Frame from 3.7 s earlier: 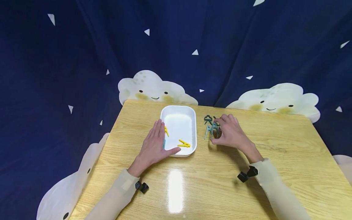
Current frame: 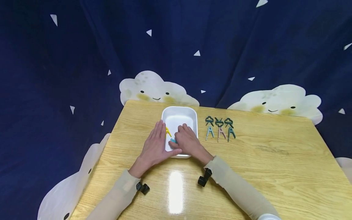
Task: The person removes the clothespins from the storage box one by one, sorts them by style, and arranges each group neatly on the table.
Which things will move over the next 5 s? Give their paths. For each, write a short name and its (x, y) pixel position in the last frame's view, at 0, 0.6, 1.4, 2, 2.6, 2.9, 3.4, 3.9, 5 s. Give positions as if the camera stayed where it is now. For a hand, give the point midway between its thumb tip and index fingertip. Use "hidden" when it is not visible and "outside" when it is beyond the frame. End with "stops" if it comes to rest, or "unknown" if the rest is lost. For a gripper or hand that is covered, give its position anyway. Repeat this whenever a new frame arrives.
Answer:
bright blue clothespin: (173, 141) (174, 143) (175, 141) (177, 144) (178, 143) (178, 142) (178, 143) (178, 141) (205, 138)
right hand: (177, 142) (173, 145) (179, 144) (177, 144) (178, 145) (178, 144) (178, 144) (178, 142) (205, 138)

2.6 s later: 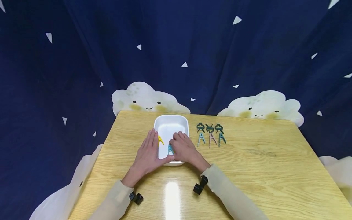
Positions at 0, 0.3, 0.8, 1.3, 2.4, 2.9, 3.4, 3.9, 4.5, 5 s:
bright blue clothespin: (171, 149) (171, 148) (171, 149) (170, 148) (196, 143) (204, 145) (203, 148) stops
right hand: (171, 151) (171, 150) (171, 151) (170, 149) (197, 143) (205, 145) (203, 149) (203, 150) (201, 149) (190, 145)

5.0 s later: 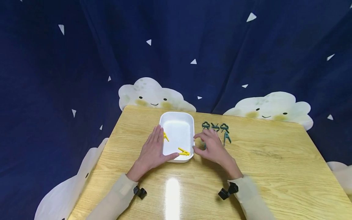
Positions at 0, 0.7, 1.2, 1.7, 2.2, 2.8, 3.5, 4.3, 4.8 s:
yellow clothespin: (166, 137) (166, 137) (166, 137) (166, 138) (166, 138) (166, 139) (166, 138) (175, 138) (183, 137)
right hand: (195, 143) (173, 139) (166, 136) (165, 137) (166, 139) (167, 141) (166, 139) (175, 139) (183, 138)

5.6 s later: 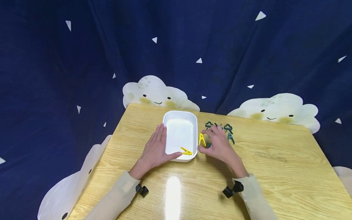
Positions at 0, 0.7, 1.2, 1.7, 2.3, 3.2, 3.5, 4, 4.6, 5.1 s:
yellow clothespin: (202, 140) (217, 144) (223, 145) (222, 148) stops
yellow clothespin: (187, 152) (187, 152) (187, 152) (187, 152) (187, 152) (187, 152) (187, 152) (184, 149) (177, 141) (177, 141)
right hand: (201, 140) (216, 144) (224, 146) (222, 149) (222, 150) (204, 144) (189, 144) (185, 152) (180, 140) (179, 142)

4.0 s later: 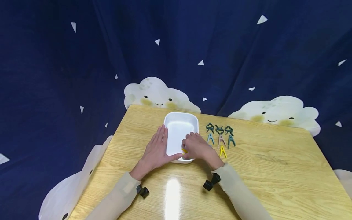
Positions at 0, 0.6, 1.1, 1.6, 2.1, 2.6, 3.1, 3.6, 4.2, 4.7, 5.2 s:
yellow clothespin: (185, 150) (178, 142) (178, 142) (178, 141) (179, 142) (180, 142) (193, 143) (207, 146) (229, 149) (234, 151) (234, 152)
right hand: (186, 153) (181, 142) (180, 143) (180, 143) (180, 144) (182, 142) (193, 144) (207, 146) (229, 149) (235, 151) (234, 152)

